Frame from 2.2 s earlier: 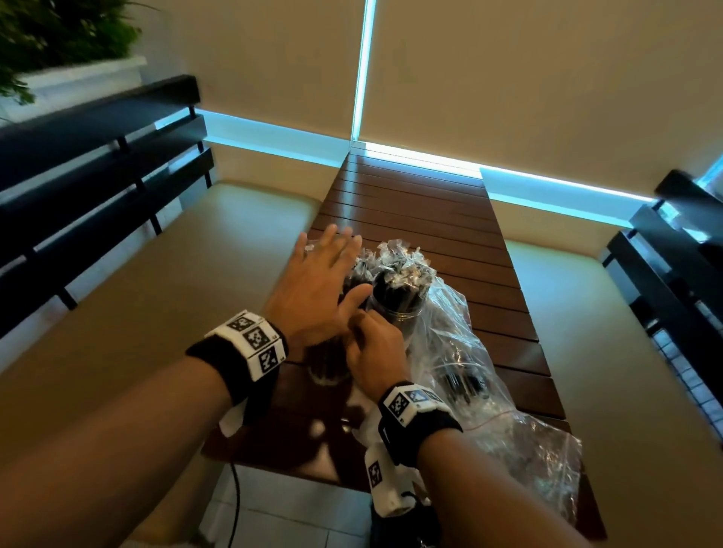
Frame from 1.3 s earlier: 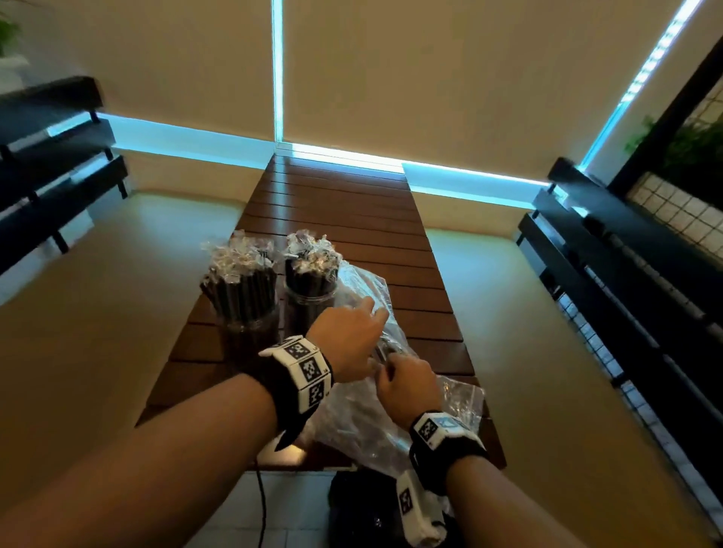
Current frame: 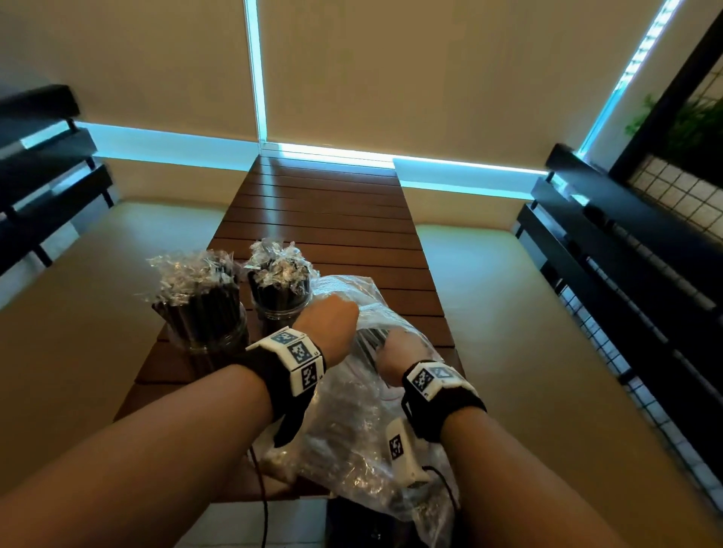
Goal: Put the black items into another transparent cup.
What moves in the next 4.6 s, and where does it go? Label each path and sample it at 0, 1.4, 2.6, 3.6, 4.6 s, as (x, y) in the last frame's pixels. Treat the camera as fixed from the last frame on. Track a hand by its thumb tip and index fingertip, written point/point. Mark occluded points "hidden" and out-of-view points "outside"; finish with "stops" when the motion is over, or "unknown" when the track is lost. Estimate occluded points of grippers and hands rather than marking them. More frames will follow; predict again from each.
bunch of wrapped black straws: (371, 342) (372, 256) (158, 149) (139, 212) (169, 255)
left hand: (341, 320)/(346, 318) (389, 413)/(367, 376) (204, 109)/(196, 164) (193, 243)/(158, 266) (210, 274)/(182, 255)
right hand: (382, 350)/(386, 347) (389, 297)/(401, 309) (184, 306)/(219, 264) (187, 358)/(200, 340) (192, 335)/(211, 346)

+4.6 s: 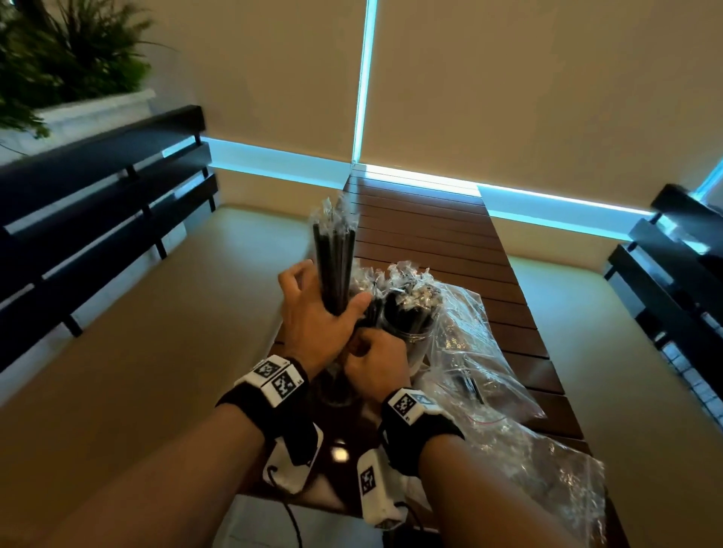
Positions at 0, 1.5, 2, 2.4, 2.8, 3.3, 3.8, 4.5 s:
small bunch of wrapped black straws: (470, 388) (470, 388) (470, 388) (486, 383) (505, 377) (533, 369) (532, 203) (359, 250)
clear plastic bag: (474, 356) (474, 356) (480, 344) (477, 344) (479, 347) (477, 340) stops
left hand: (373, 293)/(351, 272) (413, 272)/(394, 248) (449, 376)/(461, 346) (459, 368)/(470, 355) (453, 376)/(463, 367) (463, 354)/(453, 353) (487, 296)/(503, 299) (435, 192)/(378, 253)
right hand: (340, 347)/(352, 359) (408, 363)/(426, 382) (485, 402)/(481, 395) (449, 379)/(443, 374) (458, 394)/(451, 387) (567, 385)/(584, 387) (556, 263)/(569, 284) (319, 358)/(335, 345)

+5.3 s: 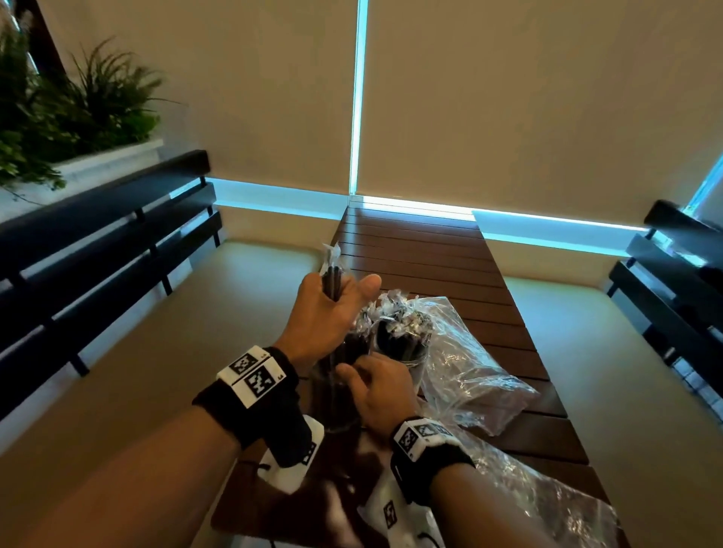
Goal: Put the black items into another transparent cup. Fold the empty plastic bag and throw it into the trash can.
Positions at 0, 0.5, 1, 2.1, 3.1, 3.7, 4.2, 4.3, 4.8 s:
small bunch of wrapped black straws: (332, 294) (337, 314) (342, 294) hidden hidden hidden hidden hidden hidden
left hand: (374, 273)/(340, 315) (369, 297)/(355, 334) (367, 272)/(353, 224) (345, 278)/(352, 278) (295, 292)/(310, 312) (306, 283)/(331, 304) (297, 290)/(322, 312) (293, 315)/(308, 303) (351, 374)/(313, 305)
right hand: (339, 365)/(353, 383) (331, 376)/(350, 384) (337, 370)/(346, 383) (363, 331)/(363, 324) (316, 292)/(316, 283) (303, 317)/(318, 290) (294, 322)/(305, 303) (295, 319)/(301, 300) (404, 330)/(433, 291)

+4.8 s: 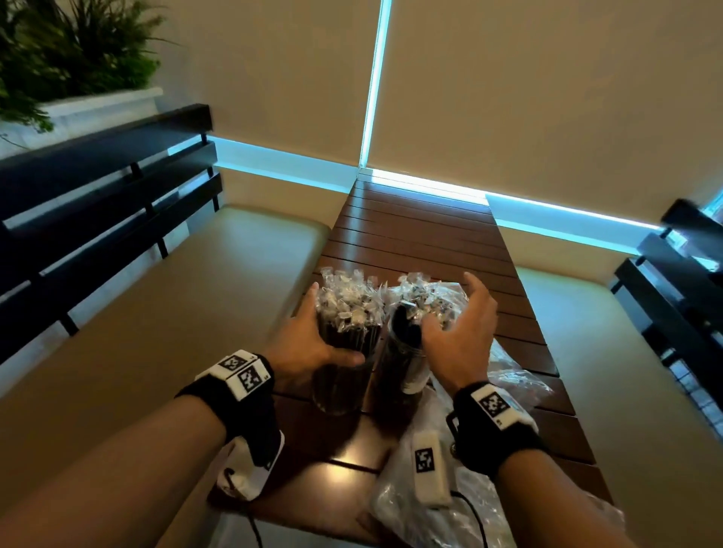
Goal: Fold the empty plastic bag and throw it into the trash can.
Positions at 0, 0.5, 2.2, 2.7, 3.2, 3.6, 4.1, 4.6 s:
clear plastic bag: (508, 373) (508, 373) (625, 345) (561, 368) (532, 390) (513, 411) (507, 404) (516, 397)
left hand: (367, 361)/(326, 283) (373, 325)/(308, 268) (513, 344)/(511, 336) (548, 389)/(534, 272) (486, 426)/(498, 423) (452, 456)/(450, 444) (458, 480)/(446, 453) (465, 450)/(460, 426)
right hand: (428, 318)/(461, 277) (457, 340)/(475, 315) unknown

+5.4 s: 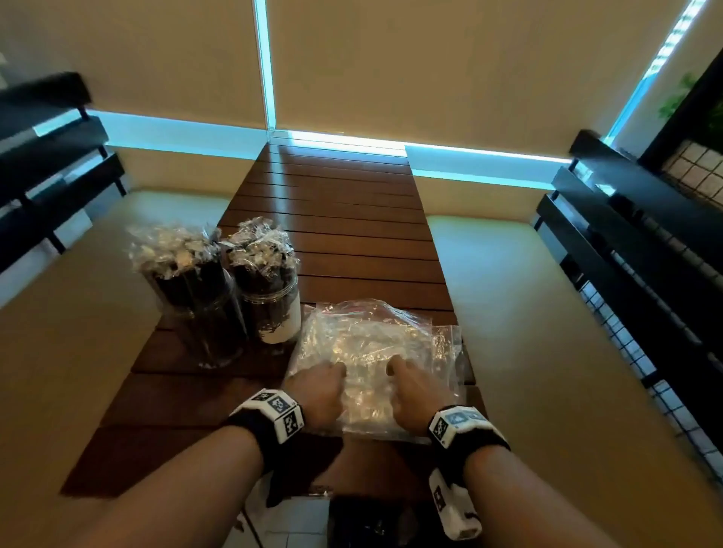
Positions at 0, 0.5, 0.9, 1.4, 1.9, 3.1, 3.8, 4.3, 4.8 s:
clear plastic bag: (364, 362) (366, 361) (365, 360) (363, 359) (358, 353) (393, 284) hidden hidden hidden
clear zip plastic bag: (412, 379) (412, 379) (412, 379) (412, 379) (412, 379) (412, 379) (393, 350) (385, 266) (362, 357)
left hand: (338, 392)/(337, 385) (349, 420)/(347, 400) (343, 369)/(340, 365) (357, 368)/(341, 347) (341, 356)/(330, 340) (364, 330)/(381, 292) (355, 342)/(341, 336) (354, 290)/(367, 273) (351, 397)/(343, 398)
right hand: (397, 397)/(389, 376) (374, 414)/(389, 413) (389, 361)/(395, 367) (384, 371)/(379, 368) (382, 343)/(382, 337) (382, 270)/(386, 245) (414, 320)/(410, 319) (419, 295)/(409, 234) (402, 404)/(404, 409)

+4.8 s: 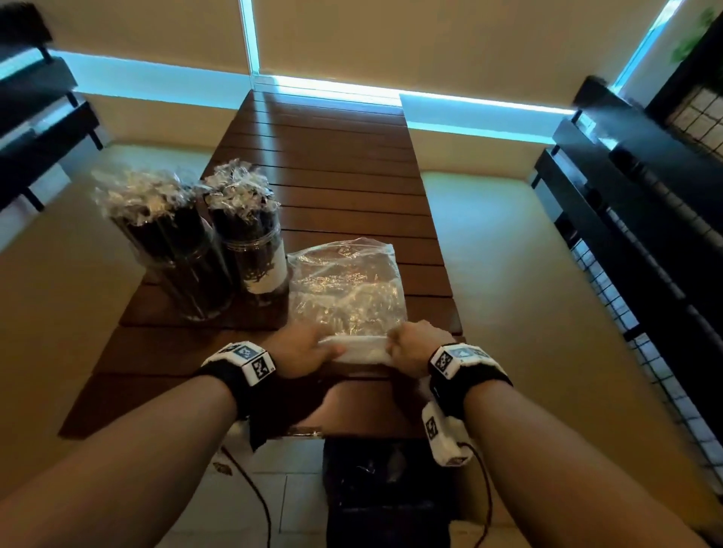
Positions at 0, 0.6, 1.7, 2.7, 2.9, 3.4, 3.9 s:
clear plastic bag: hidden (437, 325) (441, 340) (432, 339) (419, 327) (374, 285) (374, 223)
clear zip plastic bag: (347, 303) (340, 300) (339, 323) (347, 345) (344, 315) (331, 227) (348, 201)
left hand: (339, 345)/(332, 347) (325, 357)/(328, 346) (328, 375)/(330, 353) (312, 346)/(325, 327) (326, 305)/(325, 295) (338, 228)/(329, 210) (372, 256)/(355, 171)
right hand: (389, 351)/(391, 356) (374, 324)/(375, 319) (378, 338)/(383, 316) (353, 333)/(368, 323) (344, 339)/(356, 309) (364, 203)/(366, 208) (412, 112)/(373, 144)

